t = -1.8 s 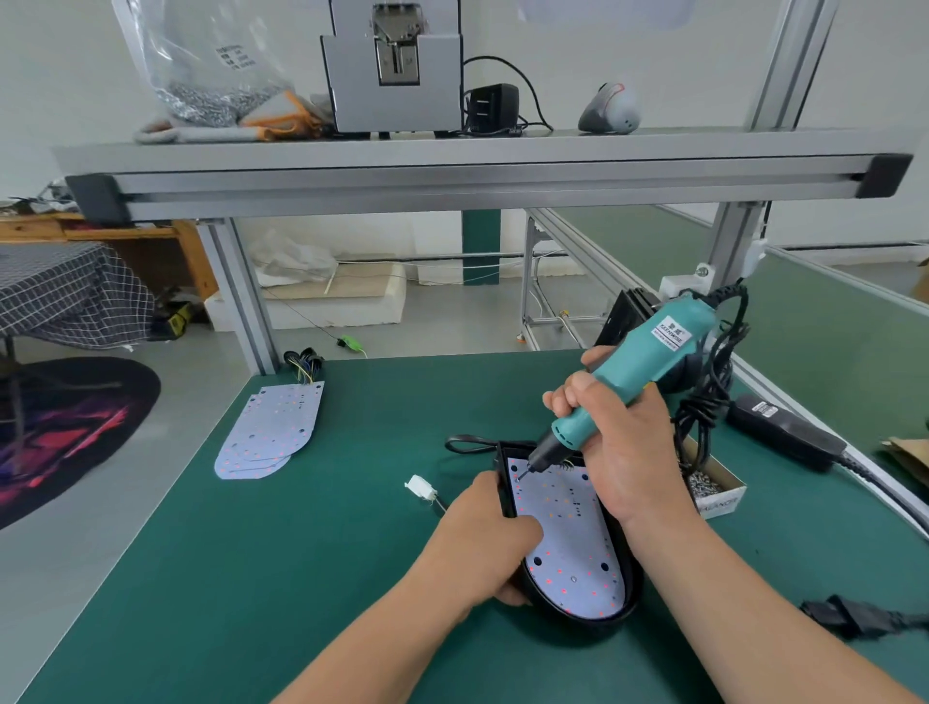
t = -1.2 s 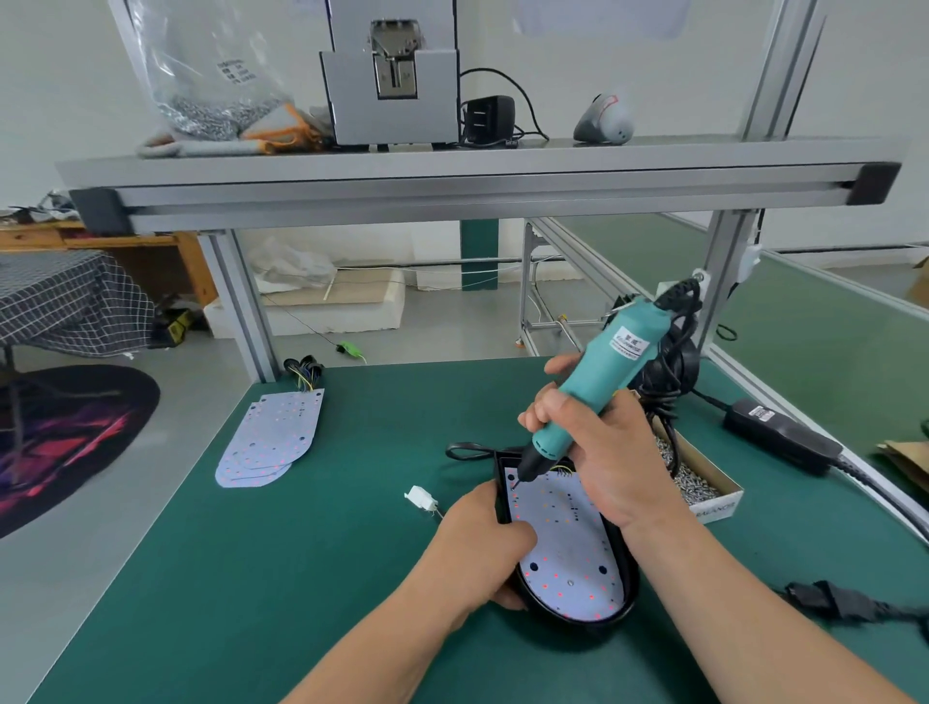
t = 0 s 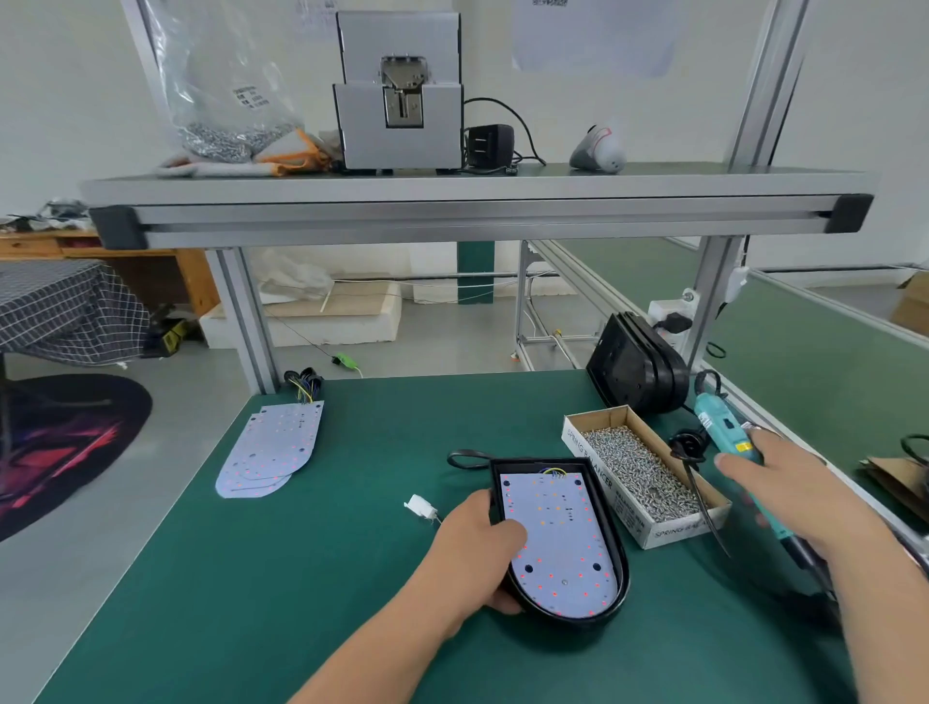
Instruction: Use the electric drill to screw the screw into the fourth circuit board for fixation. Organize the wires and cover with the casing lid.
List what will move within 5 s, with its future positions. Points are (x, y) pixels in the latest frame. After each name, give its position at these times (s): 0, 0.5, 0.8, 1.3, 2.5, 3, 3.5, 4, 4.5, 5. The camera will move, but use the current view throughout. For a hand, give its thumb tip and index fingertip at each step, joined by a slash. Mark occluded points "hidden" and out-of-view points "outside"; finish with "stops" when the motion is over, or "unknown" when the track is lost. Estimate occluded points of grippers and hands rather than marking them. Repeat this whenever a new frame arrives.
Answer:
teal electric screwdriver: (755, 472) (733, 454) (776, 506) stops
black casing with circuit board fitted: (559, 540) (547, 507) (545, 503) (525, 500) (510, 574) (527, 585) (534, 570) (533, 572) (530, 574) (544, 541)
left hand: (515, 538)/(531, 521) (511, 521)/(512, 500) (518, 514)/(509, 492) (444, 437)/(501, 463) (491, 490)/(516, 464) (512, 491)/(532, 489) (522, 495)/(520, 512) (504, 531)/(529, 528) (499, 534)/(526, 534) (543, 545)/(530, 466)
right hand: (718, 462)/(735, 471) (738, 470)/(740, 470) (589, 457)/(580, 436) (561, 497)/(547, 455) (558, 619)/(493, 510) (493, 480)/(485, 474) (539, 450)/(533, 462) (541, 452)/(535, 468) (542, 453)/(534, 470) (570, 428)/(562, 441)

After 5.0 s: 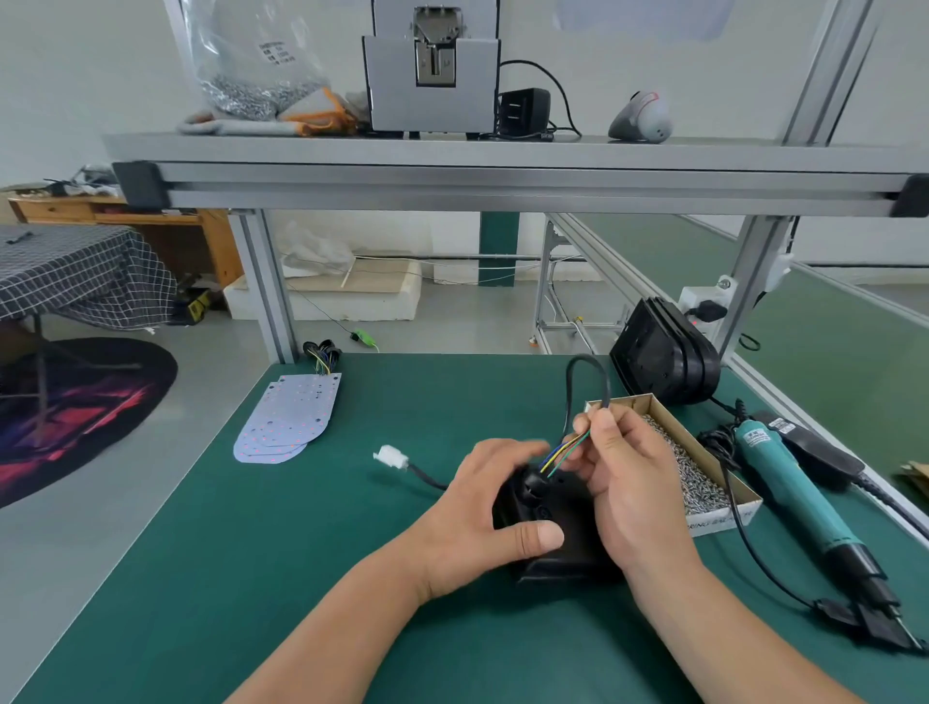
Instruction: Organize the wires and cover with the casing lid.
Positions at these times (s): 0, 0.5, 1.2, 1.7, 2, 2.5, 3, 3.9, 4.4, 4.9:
black casing with circuit board fitted: (560, 525) (569, 510) (569, 517) (564, 515) (571, 522) (577, 523) (578, 523) (577, 513) (578, 506) (582, 507)
left hand: (559, 529)/(548, 449) (560, 576)/(511, 421) (523, 542)/(509, 440) (512, 498)/(509, 445) (522, 504)/(518, 442) (528, 505)/(536, 444) (531, 505)/(536, 441) (535, 489)/(536, 428) (538, 493)/(533, 445) (538, 495)/(530, 449)
right hand: (593, 412)/(585, 425) (611, 406)/(603, 417) (553, 472)/(540, 439) (542, 462)/(536, 437) (541, 455)/(533, 438) (541, 454)/(527, 438) (547, 440)/(531, 429) (551, 449)/(532, 421) (548, 529)/(535, 448) (553, 524)/(529, 463)

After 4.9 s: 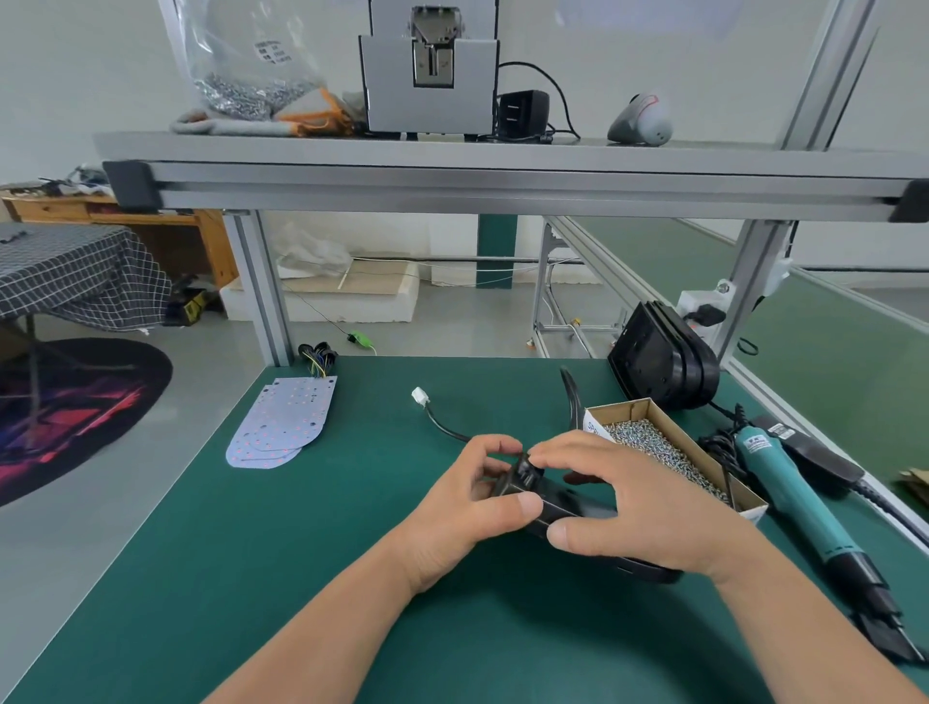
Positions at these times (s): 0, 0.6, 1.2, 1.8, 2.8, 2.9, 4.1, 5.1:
black casing with circuit board fitted: (581, 515) (576, 511) (573, 533) (572, 551) (571, 476) (568, 477) outside outside
left hand: (536, 503)/(528, 455) (539, 504)/(522, 464) (472, 467)/(488, 426) (470, 442)/(480, 440) (533, 461)/(545, 471) (531, 457)/(544, 471) (488, 448)/(517, 467) (487, 451)/(525, 473)
right hand: (551, 533)/(527, 470) (551, 562)/(531, 449) (586, 565)/(518, 478) (587, 543)/(526, 479) (594, 434)/(571, 418) (596, 431)/(574, 425) outside outside

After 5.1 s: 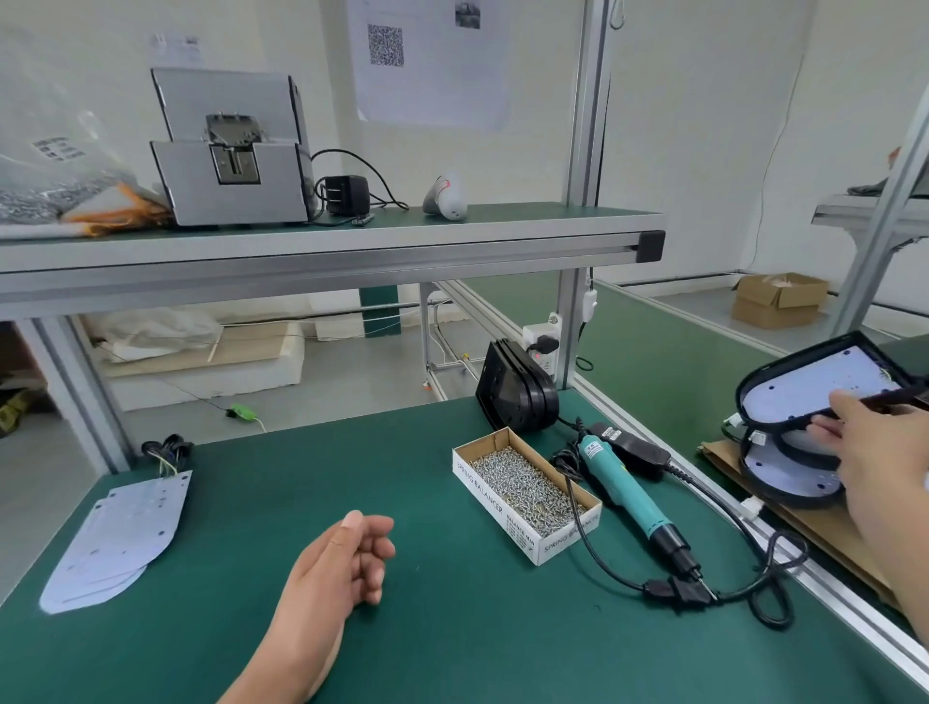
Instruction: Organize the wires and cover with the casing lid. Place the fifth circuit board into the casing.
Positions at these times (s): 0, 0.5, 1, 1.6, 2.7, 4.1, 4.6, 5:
black casing with circuit board fitted: (824, 383) (820, 389) (775, 396) hidden hidden hidden hidden hidden
empty black casing shell: (504, 388) (504, 388) (504, 388) (499, 389) (446, 430) (366, 604) (350, 606) (338, 622)
white LED circuit board with cable: (122, 531) (122, 531) (122, 531) (122, 531) (122, 531) (123, 528) (77, 516) (119, 446)
left hand: (352, 517)/(392, 529) (356, 519)/(394, 528) (355, 516)/(391, 526) (356, 514)/(390, 528) (351, 512)/(387, 525) (142, 553)/(62, 579) (56, 562)/(45, 564) (106, 505)/(102, 474)
right hand: (843, 393)/(852, 398) (802, 410)/(825, 397) (562, 411)/(550, 403) (541, 413)/(538, 420) (465, 465)/(472, 465) outside/(447, 674) (401, 655)/(427, 652) (398, 611)/(407, 613)

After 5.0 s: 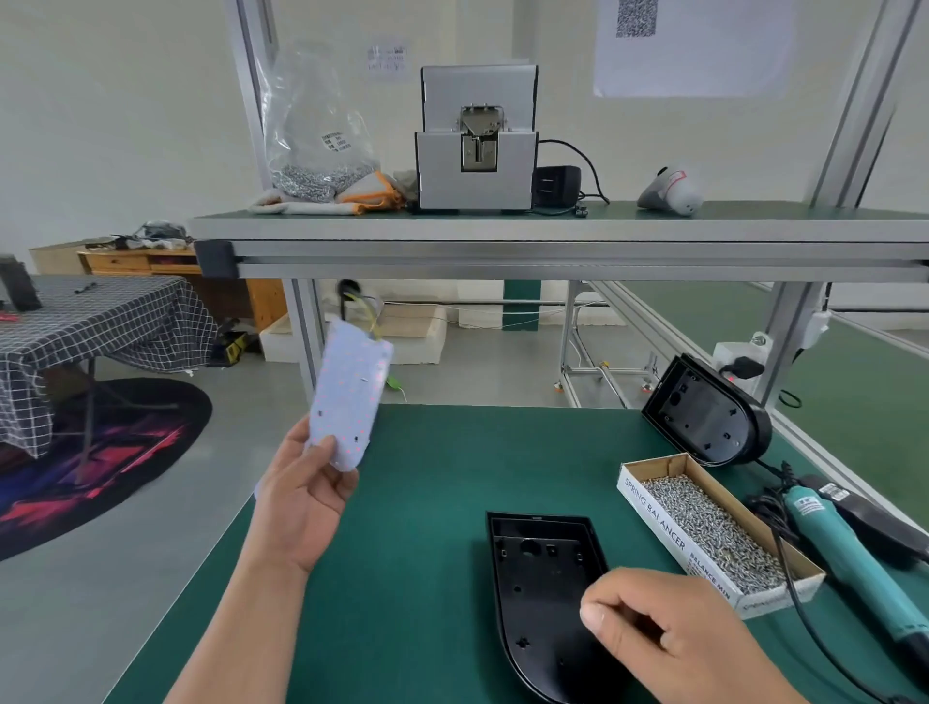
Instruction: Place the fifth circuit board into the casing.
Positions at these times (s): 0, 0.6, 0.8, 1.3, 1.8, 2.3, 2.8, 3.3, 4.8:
white LED circuit board with cable: (348, 393) (501, 513) (511, 557) (495, 527) (460, 448) (496, 449) (477, 515) (428, 483) (477, 459)
left hand: (332, 440)/(331, 414) (446, 511)/(464, 480) (459, 530)/(483, 501) (446, 516)/(466, 491) (437, 484)/(453, 476) (460, 476)/(481, 461) (440, 488)/(463, 477) (400, 475)/(419, 461) (456, 472)/(476, 460)
right hand: (590, 621)/(595, 625) (607, 474)/(597, 468) (547, 434)/(543, 456) (542, 492)/(564, 494) (560, 470)/(571, 474) (513, 488)/(510, 492) (561, 448)/(556, 448) (627, 438)/(624, 439) (585, 520)/(565, 530)

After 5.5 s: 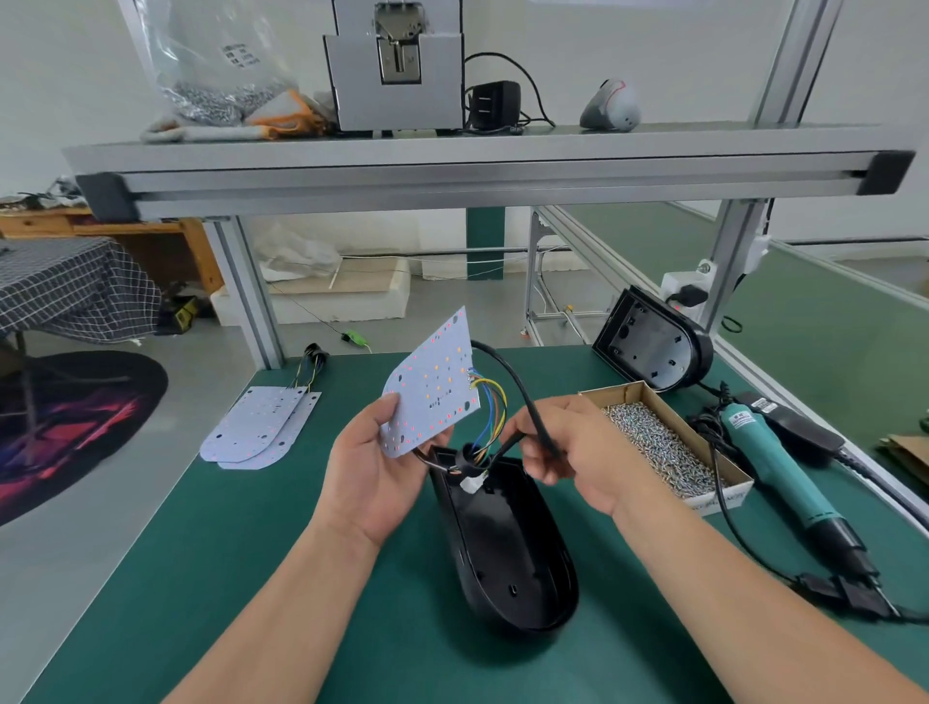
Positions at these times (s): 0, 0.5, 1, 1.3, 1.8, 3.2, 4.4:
empty black casing shell: (507, 541) (528, 546) (509, 523) (503, 520) (514, 525) (520, 517) (555, 501)
white LED circuit board with cable: (433, 385) (461, 389) (470, 399) (484, 398) (525, 431) (535, 445) (580, 431)
left hand: (402, 398)/(425, 386) (420, 393)/(441, 378) (417, 406)/(430, 391) (433, 409)/(448, 405) (436, 432)/(451, 415) (448, 468)/(465, 465) (426, 428)/(410, 396)
right hand: (523, 431)/(505, 445) (498, 459)/(493, 475) (568, 384)/(519, 408) (544, 400)/(525, 388) (548, 427)/(552, 424) (552, 413)/(538, 392) (602, 392)/(583, 365)

